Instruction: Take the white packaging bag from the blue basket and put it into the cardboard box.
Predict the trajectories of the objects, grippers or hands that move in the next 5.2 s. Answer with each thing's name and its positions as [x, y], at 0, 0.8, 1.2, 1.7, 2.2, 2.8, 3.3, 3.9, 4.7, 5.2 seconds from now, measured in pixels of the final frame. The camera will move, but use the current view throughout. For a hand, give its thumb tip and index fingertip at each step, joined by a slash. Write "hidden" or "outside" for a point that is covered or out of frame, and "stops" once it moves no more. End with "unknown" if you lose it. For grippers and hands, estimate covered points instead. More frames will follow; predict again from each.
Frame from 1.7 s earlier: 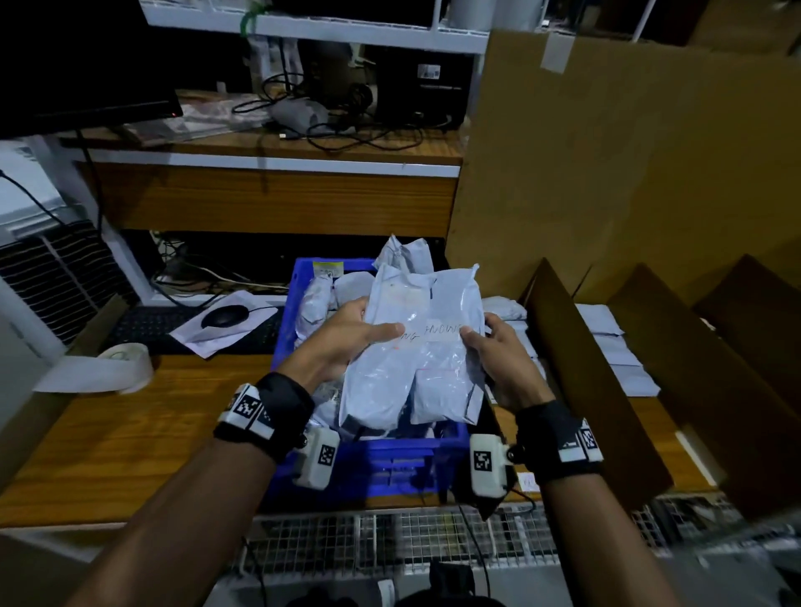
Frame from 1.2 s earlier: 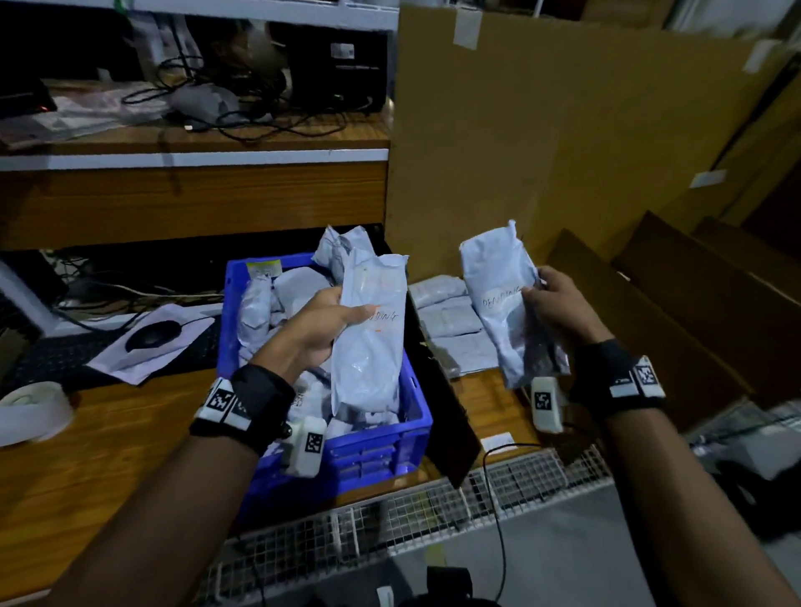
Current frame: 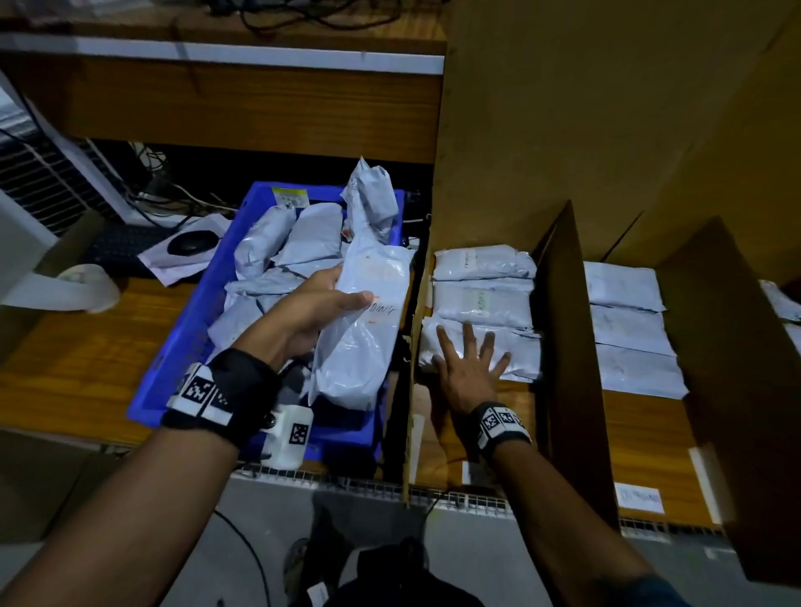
white packaging bag: [482, 349] [513, 366] [513, 366] [513, 366] hidden hidden hidden hidden hidden hidden
white packaging bag: [364, 325] [362, 342] [410, 320] [468, 293] [477, 341] [478, 342] [478, 340] [478, 341] [388, 379] [388, 379]
left hand: [374, 297]/[376, 280] [382, 279]/[393, 273] [411, 254]/[434, 268] [400, 323]/[398, 274] [387, 334]/[401, 278] [386, 336]/[403, 281] [386, 338]/[405, 283] [389, 339]/[407, 284] [302, 315]/[307, 296] [352, 342]/[324, 340]
right hand: [439, 355]/[443, 329] [422, 285]/[452, 251] [417, 309]/[478, 233] [486, 337]/[486, 272] [477, 363]/[455, 309] [479, 360]/[451, 309] [466, 372]/[451, 313] [435, 368]/[446, 323] [352, 344]/[365, 304] [354, 365]/[373, 308]

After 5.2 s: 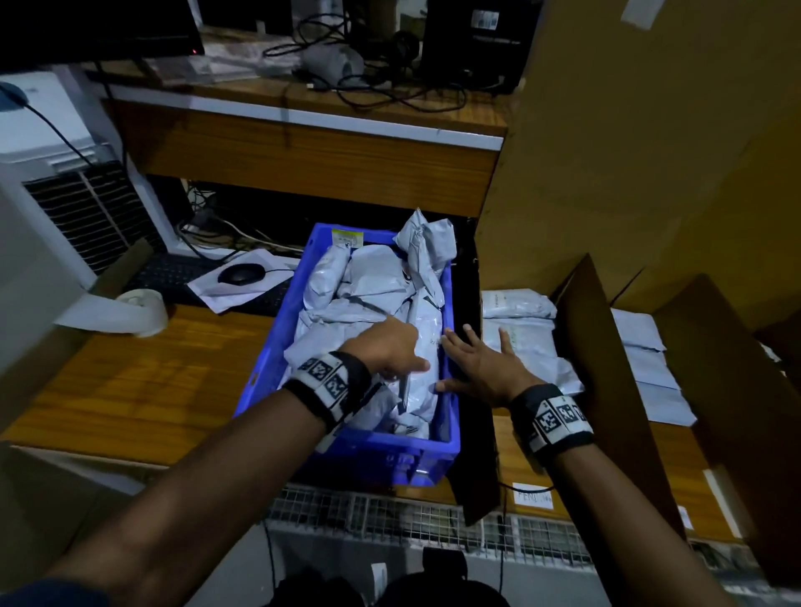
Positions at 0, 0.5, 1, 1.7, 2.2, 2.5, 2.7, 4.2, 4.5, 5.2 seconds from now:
white packaging bag: [423, 354] [414, 341] [416, 311] [431, 323] [459, 324] [462, 316] [468, 310] [462, 311] [435, 303] [457, 284]
white packaging bag: [427, 253] [427, 253] [427, 253] [427, 253] [427, 253] [427, 253] [424, 248] [399, 320] [380, 332] [373, 332]
left hand: [431, 365]/[403, 362] [401, 358]/[382, 350] [398, 346]/[403, 331] [415, 267]/[409, 264] [366, 344]/[364, 328] [384, 330]/[374, 320] [429, 276]/[398, 260] [388, 370]/[397, 308] [400, 360]/[397, 288] [386, 328]/[377, 313]
right hand: [435, 385]/[442, 335] [438, 383]/[444, 333] [437, 345]/[421, 310] [441, 357]/[431, 319] [458, 342]/[462, 332] [460, 331]/[468, 321] [462, 322]/[473, 314] [453, 324]/[464, 314] [440, 321]/[438, 300] [470, 310]/[455, 285]

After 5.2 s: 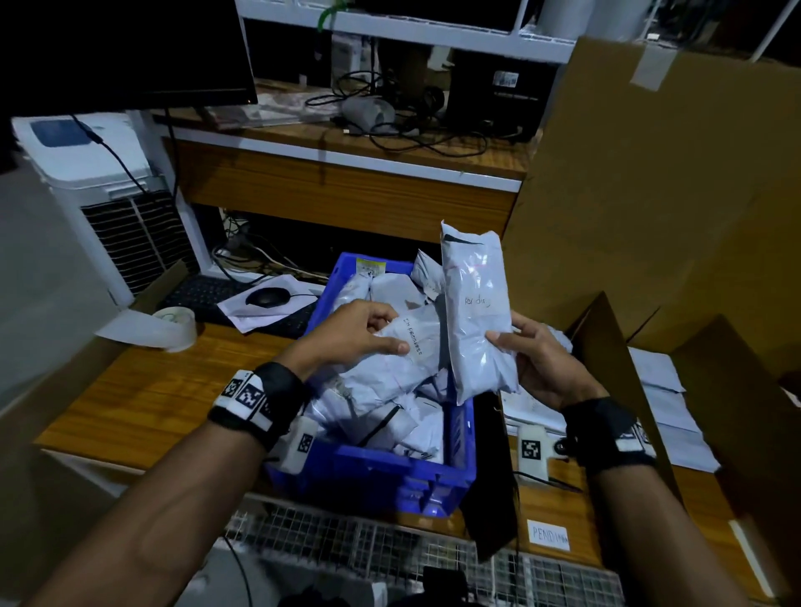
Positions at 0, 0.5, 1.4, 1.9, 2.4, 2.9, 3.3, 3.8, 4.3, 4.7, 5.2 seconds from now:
white packaging bag: [478, 313] [485, 314] [541, 358] [662, 417] [640, 388] [549, 350] [525, 360] [534, 357] [534, 360] [533, 362] [551, 362]
white packaging bag: [394, 357] [393, 360] [418, 414] [589, 548] [563, 399] [512, 327] [499, 322] [493, 321] [490, 324] [489, 325] [582, 349]
left hand: [409, 351]/[400, 337] [397, 362]/[390, 344] [404, 423]/[408, 400] [550, 465]/[546, 441] [522, 366]/[513, 361] [489, 322]/[478, 322] [481, 321]/[469, 324] [476, 320]/[466, 321] [476, 323]/[467, 324] [478, 321]/[467, 323] [567, 354]/[551, 331]
right hand: [490, 338]/[475, 314] [502, 337]/[482, 313] [554, 387]/[541, 363] [698, 463]/[677, 428] [676, 400]/[671, 391] [562, 355]/[563, 343] [545, 358]/[537, 346] [514, 372]/[514, 348] [505, 378]/[517, 349] [506, 376]/[513, 353] [603, 315]/[598, 315]

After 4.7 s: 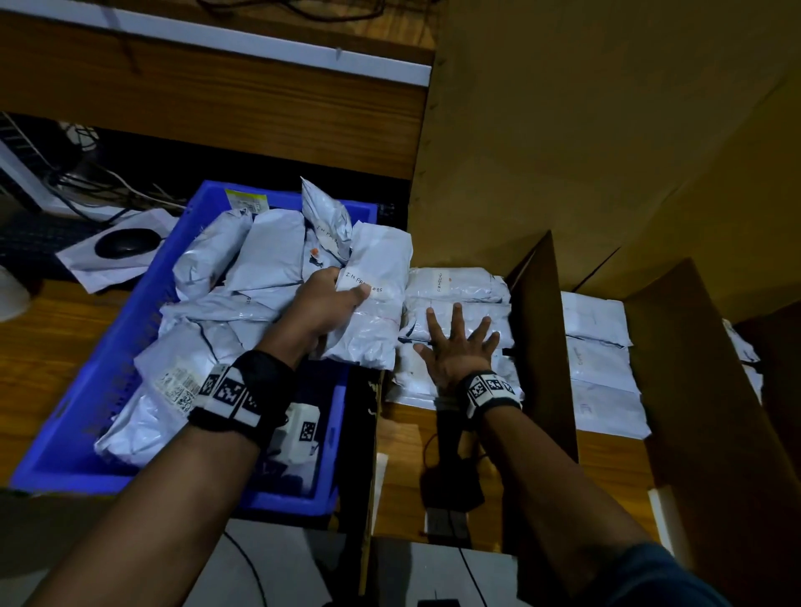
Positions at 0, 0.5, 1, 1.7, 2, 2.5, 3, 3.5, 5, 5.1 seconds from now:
white packaging bag: [370, 295] [443, 339] outside [760, 450] [706, 396] [592, 340] [600, 326] stops
left hand: [368, 283]/[359, 283] [446, 356]/[433, 319] outside [739, 528]/[731, 451] [634, 363]/[633, 344] [569, 369]/[577, 311] [571, 366]/[574, 313] [577, 367]/[581, 317] [130, 545]/[125, 490] [126, 529]/[126, 472]
right hand: [418, 342]/[433, 311] [500, 302]/[503, 293] outside outside [760, 391]/[751, 371] [606, 356]/[597, 328] [579, 370]/[571, 336] [552, 373]/[556, 342] [239, 527]/[251, 492] [244, 488]/[261, 457]

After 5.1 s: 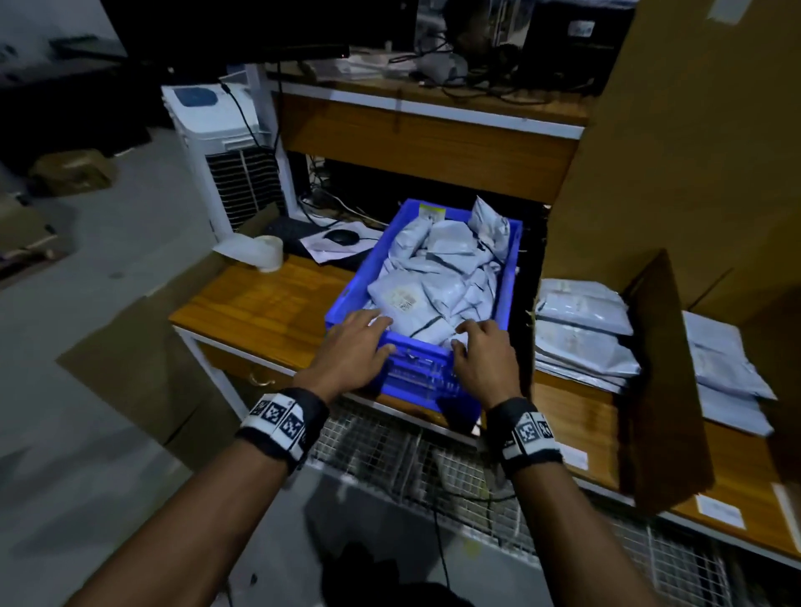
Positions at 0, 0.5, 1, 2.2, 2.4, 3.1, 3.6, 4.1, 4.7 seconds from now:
white packaging bag: [403, 302] [403, 302] [407, 296] [412, 247] [410, 243] [468, 279] [494, 284] [494, 287] [475, 270]
white packaging bag: hidden hidden hidden hidden hidden [406, 278] [440, 295] [431, 267] [419, 252]
left hand: [392, 346]/[388, 323] [393, 305]/[396, 300] [402, 295]/[423, 267] [402, 251]/[412, 233] [400, 250]/[411, 233] [416, 260]/[420, 251] [426, 296]/[450, 277] [435, 245]/[432, 244] [423, 221]/[422, 222]
right hand: [454, 344]/[462, 334] [442, 323]/[454, 333] [458, 289]/[460, 289] [437, 256]/[456, 244] [434, 253]/[452, 239] [479, 281]/[491, 268] [510, 292]/[515, 273] [512, 297]/[515, 277] [495, 275]/[520, 247]

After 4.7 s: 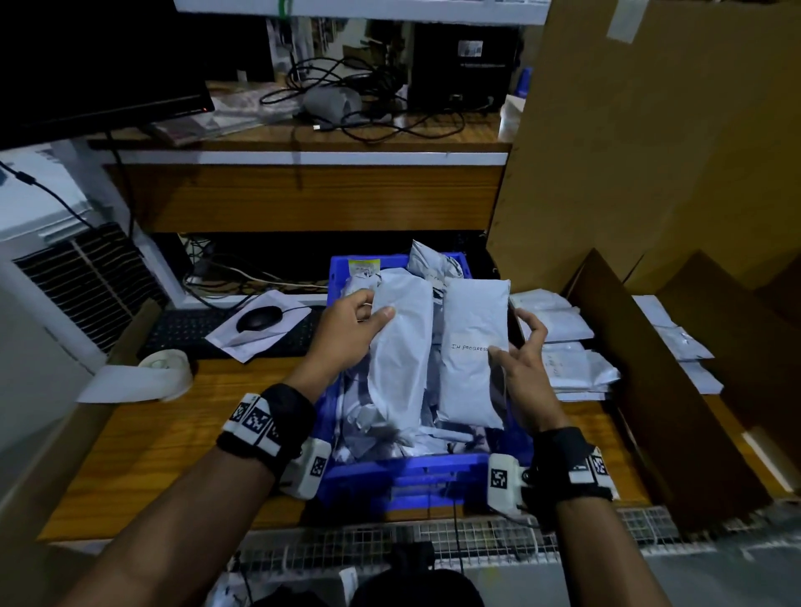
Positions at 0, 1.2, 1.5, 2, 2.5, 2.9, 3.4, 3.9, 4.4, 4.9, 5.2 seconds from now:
white packaging bag: [473, 352] [488, 351] [475, 343] [460, 403] [480, 328] [514, 277] [471, 295] [586, 366] outside outside outside
white packaging bag: [399, 348] [449, 328] [428, 310] [420, 334] [436, 306] [448, 350] [466, 382] [517, 387] [645, 522] outside [792, 451]
left hand: [392, 308]/[389, 308] [405, 369]/[409, 345] [394, 336]/[387, 323] [395, 311]/[394, 294] [413, 322]/[408, 300] [416, 331]/[421, 319] [456, 334]/[462, 312] [498, 365]/[452, 321] [631, 490]/[602, 439] [791, 467]/[761, 442] [790, 421]/[748, 397]
right hand: [493, 348]/[510, 311] [487, 296]/[498, 307] [526, 276]/[473, 312] [436, 324]/[426, 332] [475, 289]/[454, 313] [541, 265]/[507, 290] [485, 358]/[490, 362] [566, 406]/[559, 396] outside outside outside

